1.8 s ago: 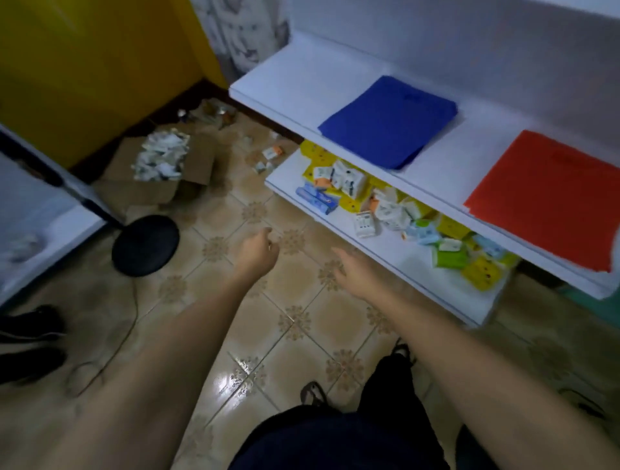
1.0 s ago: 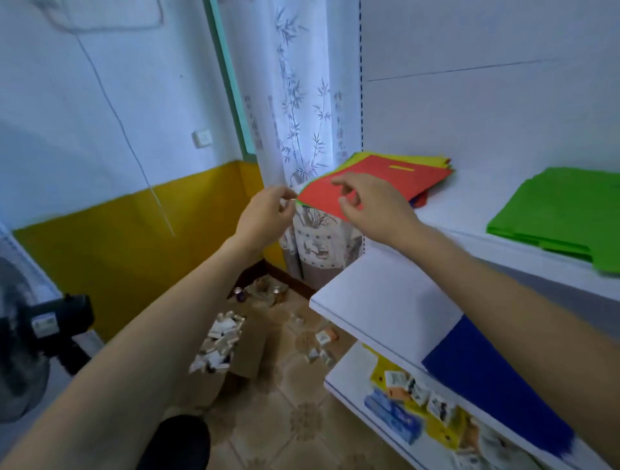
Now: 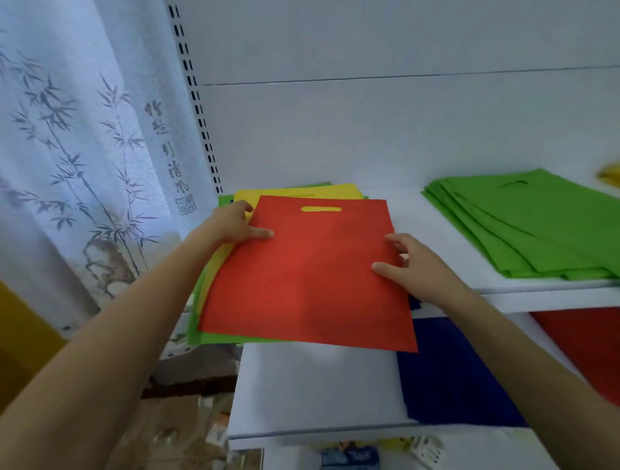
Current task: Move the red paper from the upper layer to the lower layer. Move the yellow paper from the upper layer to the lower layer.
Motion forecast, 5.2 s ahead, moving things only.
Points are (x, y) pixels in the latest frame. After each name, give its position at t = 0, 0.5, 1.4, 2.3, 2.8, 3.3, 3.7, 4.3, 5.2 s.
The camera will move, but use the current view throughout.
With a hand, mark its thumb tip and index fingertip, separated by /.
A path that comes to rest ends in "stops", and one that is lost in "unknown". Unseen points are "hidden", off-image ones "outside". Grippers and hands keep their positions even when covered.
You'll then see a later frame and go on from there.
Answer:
red bag with cut-out handle: (315, 269) (337, 258) outside outside (604, 346) (599, 341) stops
yellow bag with cut-out handle: (295, 192) (295, 192) (295, 192) (295, 192) (295, 192) (295, 192) (295, 192) (295, 192) (332, 252)
left hand: (273, 233)/(251, 209) (287, 207)/(280, 177) outside (602, 350)/(591, 335) (599, 358)/(582, 347) outside/(574, 463) outside (226, 334)/(215, 309) (253, 235)/(245, 225)
right hand: (371, 261)/(382, 231) (418, 271)/(411, 242) outside outside outside outside outside (341, 292)/(311, 281) (374, 260)/(396, 234)

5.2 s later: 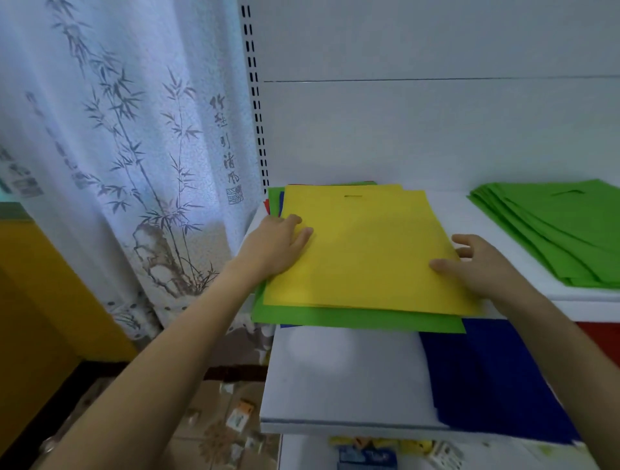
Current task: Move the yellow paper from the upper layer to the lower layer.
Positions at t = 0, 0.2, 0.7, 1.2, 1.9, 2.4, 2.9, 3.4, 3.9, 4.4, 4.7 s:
yellow bag with cut-out handle: (373, 250) (378, 250) (396, 263) (447, 283) outside outside outside outside stops
left hand: (310, 226)/(300, 216) (317, 228)/(309, 223) (338, 233)/(316, 209) (390, 245)/(390, 211) outside outside outside outside outside (387, 382)/(361, 351) (298, 274)/(287, 251)
right hand: (429, 258)/(449, 234) (433, 257)/(451, 235) (465, 275)/(476, 252) (566, 344)/(578, 308) outside outside outside outside outside (562, 378)/(516, 360) (430, 250)/(409, 238)

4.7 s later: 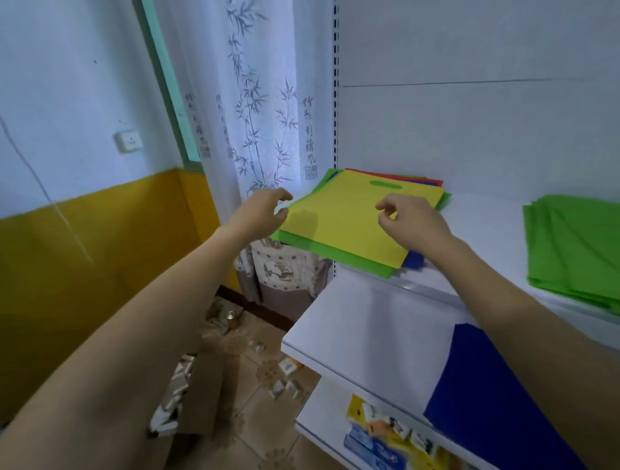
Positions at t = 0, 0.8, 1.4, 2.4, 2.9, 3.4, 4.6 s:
yellow bag with cut-out handle: (354, 215) (370, 226) (385, 236) outside hidden outside outside
left hand: (287, 205)/(290, 193) (339, 202)/(340, 181) (349, 185)/(360, 165) outside unknown
right hand: (380, 211)/(376, 203) (389, 237)/(427, 221) (416, 261)/(432, 239) unknown

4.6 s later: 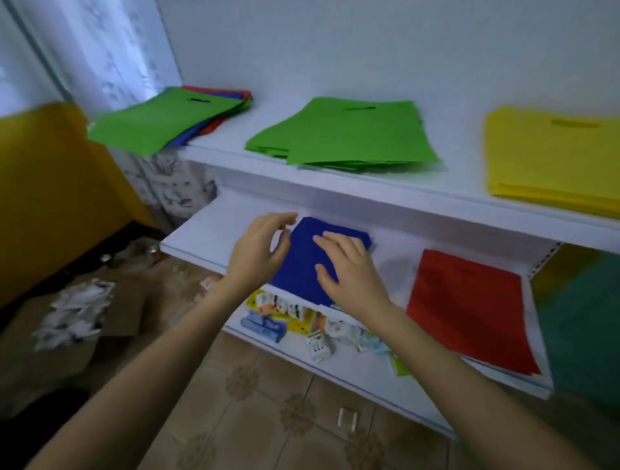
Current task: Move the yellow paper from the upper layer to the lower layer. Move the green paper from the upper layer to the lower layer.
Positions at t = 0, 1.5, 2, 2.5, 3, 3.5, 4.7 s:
bunch of green bags: (163, 118) (190, 139) (181, 142) (179, 139) (177, 141) (178, 142) (329, 135)
left hand: (289, 230)/(295, 216) (140, 107)/(146, 103) (142, 106)/(151, 100) (145, 113)/(154, 96) (145, 103)/(154, 92) (152, 109)/(159, 92) (289, 105)/(291, 84)
right hand: (317, 262)/(316, 236) (168, 122)/(190, 116) (161, 132)/(183, 126) (157, 136)/(180, 124) (162, 142)/(184, 130) (163, 146)/(189, 137) (365, 123)/(375, 107)

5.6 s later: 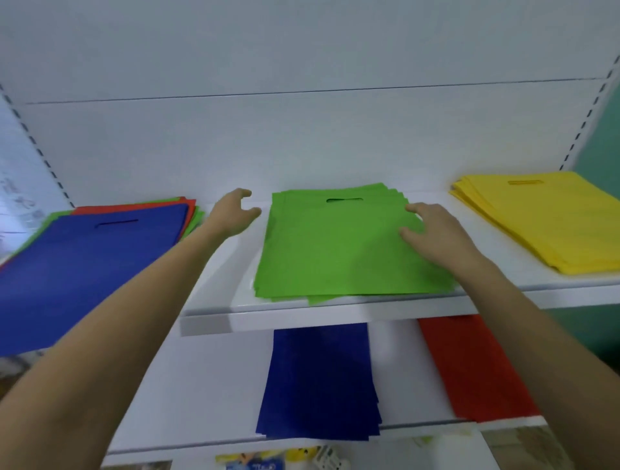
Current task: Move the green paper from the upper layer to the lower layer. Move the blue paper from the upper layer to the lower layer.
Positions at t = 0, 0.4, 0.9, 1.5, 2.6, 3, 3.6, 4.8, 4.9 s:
bunch of blue bags: (87, 271) (87, 271) (69, 285) (74, 293) (110, 305) (79, 314) outside (319, 371) (318, 373)
left hand: (259, 208)/(247, 191) (119, 235)/(111, 220) (34, 267)/(38, 251) (32, 274)/(42, 245) (66, 271)/(76, 238) outside outside (280, 374)/(276, 359) (278, 381)/(276, 365)
right hand: (400, 228)/(406, 201) (190, 251)/(196, 229) (127, 280)/(159, 258) (126, 300)/(155, 275) (141, 335)/(171, 306) (137, 371)/(158, 324) outside (366, 408)/(369, 387) (362, 429)/(365, 406)

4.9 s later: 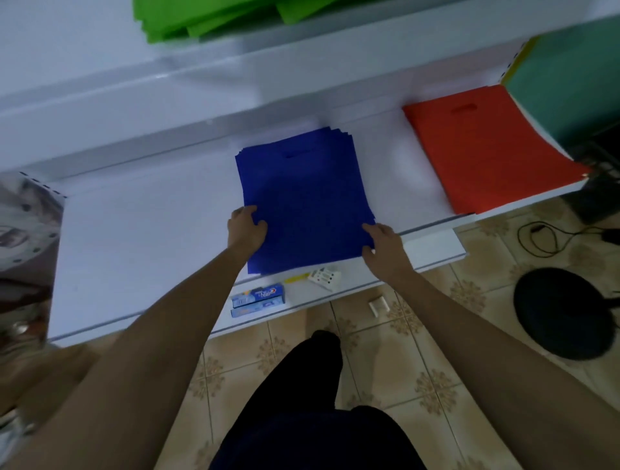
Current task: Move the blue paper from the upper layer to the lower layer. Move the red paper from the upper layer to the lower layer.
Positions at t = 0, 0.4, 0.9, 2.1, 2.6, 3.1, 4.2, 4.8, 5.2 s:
blue bag with cut-out handle: outside outside outside outside (52, 313) (332, 376) (307, 202) (301, 209) (301, 209)
left hand: (260, 221)/(252, 206) (247, 310)/(242, 280) unknown
right hand: (365, 246)/(365, 224) (339, 350)/(323, 311) outside outside (274, 446)/(257, 408) (424, 449)/(419, 403) (364, 264)/(374, 235) (233, 357)/(221, 334) outside

